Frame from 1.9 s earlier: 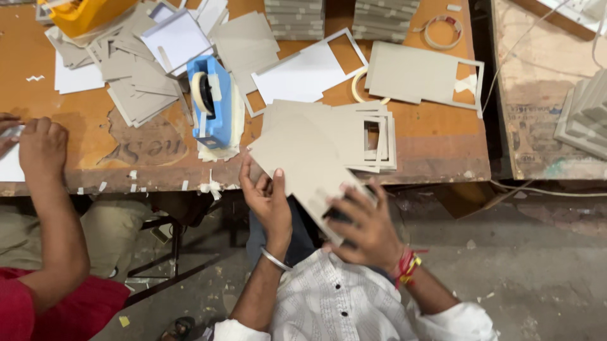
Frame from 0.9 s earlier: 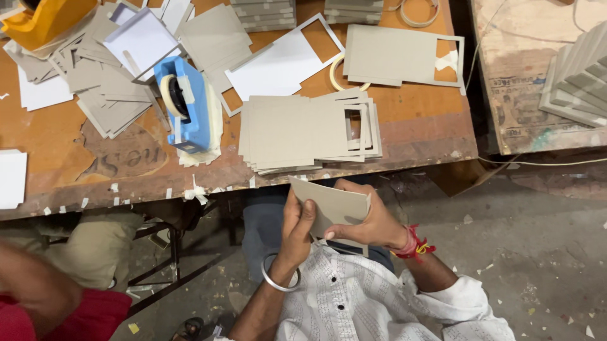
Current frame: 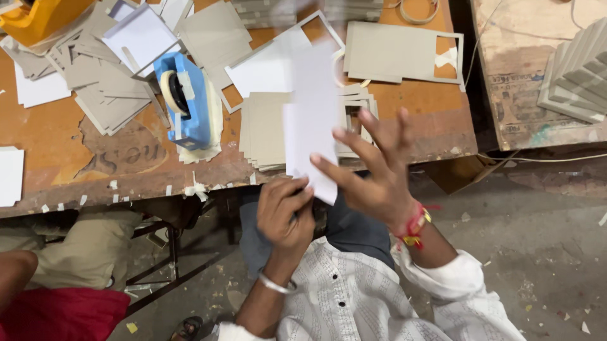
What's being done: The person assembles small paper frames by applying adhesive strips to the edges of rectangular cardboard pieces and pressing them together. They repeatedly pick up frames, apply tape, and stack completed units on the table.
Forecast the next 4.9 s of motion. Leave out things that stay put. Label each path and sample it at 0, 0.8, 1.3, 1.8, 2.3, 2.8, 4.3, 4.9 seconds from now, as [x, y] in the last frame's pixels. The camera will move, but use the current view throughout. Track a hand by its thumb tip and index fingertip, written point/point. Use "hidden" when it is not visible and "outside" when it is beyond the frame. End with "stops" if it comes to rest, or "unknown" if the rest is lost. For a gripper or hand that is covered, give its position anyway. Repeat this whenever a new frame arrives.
grey and white cardboard frame with window: [311, 128] [323, 114] [322, 124] [323, 119] [322, 119] [323, 124] [335, 108] [341, 107]
short strip of masking tape: hidden hidden hidden [173, 113] [154, 102] hidden [297, 126] [268, 180]
left hand: [313, 188]/[309, 189] [319, 173]/[316, 171] [238, 163]/[229, 160] [177, 131]/[181, 135] [179, 116]/[138, 100] [231, 162]/[197, 152] [329, 156]/[300, 127] [293, 192]/[270, 178]
right hand: [331, 167]/[317, 157] [314, 173]/[313, 147] [315, 169]/[321, 149] [315, 168]/[319, 148] [315, 167]/[319, 146] [313, 165]/[318, 145] [324, 167]/[331, 142] [347, 166]/[356, 152]

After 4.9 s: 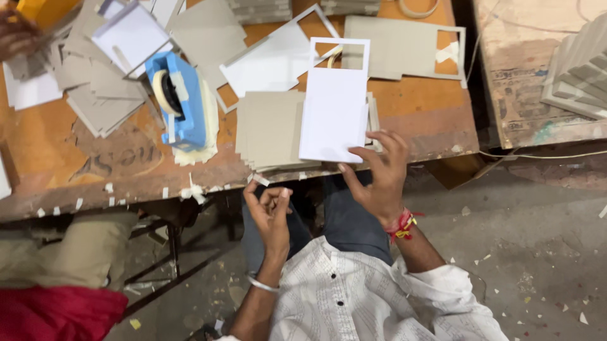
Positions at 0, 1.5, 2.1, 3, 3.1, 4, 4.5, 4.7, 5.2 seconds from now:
grey and white cardboard frame with window: [335, 104] [323, 101] [323, 111] [322, 110] [322, 113] [325, 163] [310, 189] [304, 154] [300, 133]
short strip of masking tape: [261, 180] [282, 158] hidden hidden hidden hidden hidden hidden hidden
left hand: [287, 192]/[263, 178] [311, 162]/[277, 144] [314, 175]/[318, 178] [308, 176]/[293, 164] [316, 171]/[294, 152] [291, 191]/[284, 173] [291, 176]/[283, 152] [288, 145]/[270, 123] [289, 167]/[265, 140]
right hand: [341, 165]/[351, 151] [315, 169]/[319, 151] [321, 169]/[320, 151] [318, 169]/[328, 149] [318, 170]/[326, 150] [329, 168]/[342, 135] [318, 189]/[320, 170] [318, 178]/[328, 152] [343, 139]/[321, 127]

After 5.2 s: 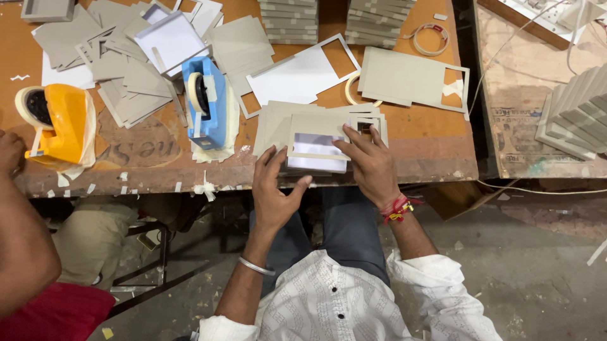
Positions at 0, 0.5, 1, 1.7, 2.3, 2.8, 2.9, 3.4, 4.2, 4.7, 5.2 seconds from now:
grey and white cardboard frame with window: [319, 145] [320, 141] [319, 138] [320, 137] [319, 140] [320, 142] [319, 139] [320, 144] [320, 142] [321, 142] [316, 173]
short strip of masking tape: hidden hidden hidden hidden [192, 122] [196, 130] [203, 141] [161, 134] [273, 169] [279, 160] [240, 163]
short strip of masking tape: hidden hidden hidden hidden hidden hidden hidden [196, 124] hidden hidden [312, 200]
left hand: [305, 176]/[286, 148] [300, 167]/[295, 156] [301, 165]/[297, 159] [290, 172]/[287, 158] [195, 138]/[196, 140] [198, 144]/[201, 145] [204, 150]/[203, 153] [202, 134]/[170, 129] [299, 168]/[279, 163] [302, 171]/[276, 157] [281, 175]/[238, 166]
right hand: [357, 155]/[338, 141] [350, 163]/[333, 145] [337, 170]/[335, 161] [335, 171]/[335, 163] [332, 172]/[333, 165] [333, 170]/[334, 163] [333, 171]/[334, 165] [334, 170]/[334, 164] [333, 171]/[334, 165] [339, 171]/[337, 164] [340, 197]/[343, 186]

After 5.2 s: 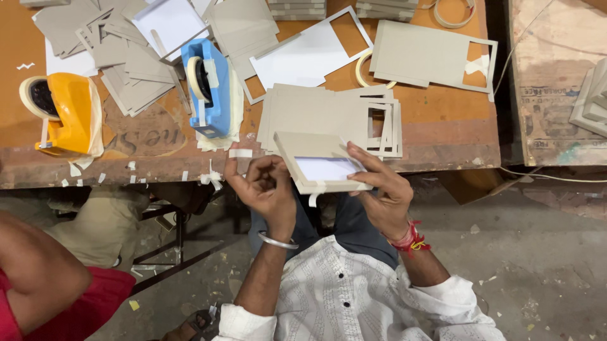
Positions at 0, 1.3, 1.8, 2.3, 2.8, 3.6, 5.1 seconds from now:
grey and white cardboard frame with window: [321, 163] [322, 126] [320, 125] stops
short strip of masking tape: [241, 152] [251, 127] hidden hidden hidden hidden [311, 166]
left hand: [284, 165]/[239, 155] [294, 147]/[243, 128] [314, 161]/[301, 123] [304, 156]/[290, 127] [304, 153]/[290, 128] [302, 155]/[283, 133] [308, 167]/[310, 163]
right hand: [345, 188]/[349, 178] [326, 189]/[317, 180] [331, 161]/[329, 102] [335, 157]/[324, 111] [334, 156]/[329, 123] [336, 158]/[332, 125] [339, 160]/[334, 128]

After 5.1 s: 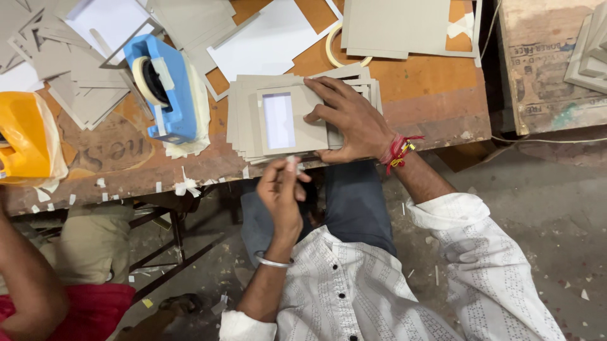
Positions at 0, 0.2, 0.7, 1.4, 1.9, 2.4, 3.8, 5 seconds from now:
grey and white cardboard frame with window: [292, 119] [293, 118] [291, 122] [295, 139] [297, 132] [298, 117] [304, 117] [302, 110]
short strip of masking tape: [293, 162] [306, 154] [306, 148] [312, 165] [313, 157] [307, 150] [293, 88] [288, 82]
left hand: [289, 163]/[291, 158] [307, 157]/[313, 158] [306, 152]/[308, 167] [309, 165]/[297, 170] [256, 158]/[277, 168] [269, 162]/[283, 166] [295, 149]/[284, 131] [291, 146]/[279, 134]
right hand: [322, 152]/[312, 118] [319, 151]/[312, 118] [319, 153]/[312, 117] [326, 183]/[317, 142] [324, 174]/[320, 134] [315, 164]/[321, 125] [317, 157]/[305, 105] [314, 152]/[327, 133]

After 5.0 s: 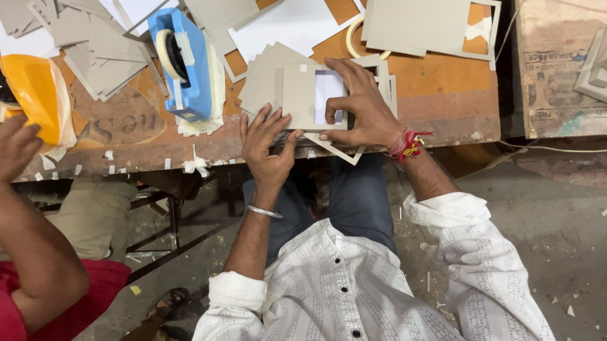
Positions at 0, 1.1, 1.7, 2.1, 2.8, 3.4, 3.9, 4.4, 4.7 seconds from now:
grey and white cardboard frame with window: [314, 97] [314, 101] [308, 115] [306, 115] [305, 118] [303, 114] [303, 115] stops
stack of flat grey cardboard cutouts: [273, 83] [276, 99] [297, 76] stops
short strip of masking tape: [303, 68] [309, 72] [298, 86] [297, 87] [296, 88] [294, 86] [293, 86] [293, 88] [293, 91]
short strip of masking tape: hidden hidden hidden hidden hidden [175, 68] [170, 76] [170, 79] [171, 82]
left hand: [300, 132]/[290, 119] [368, 175]/[365, 160] [271, 168]/[271, 165] [172, 111]/[163, 103] [166, 81]/[151, 77] [176, 86]/[160, 67] [177, 87]/[169, 84] [172, 111]/[153, 98] [177, 91]/[158, 72]
right hand: [323, 139]/[336, 123] [324, 138]/[331, 121] [319, 153]/[319, 137] stops

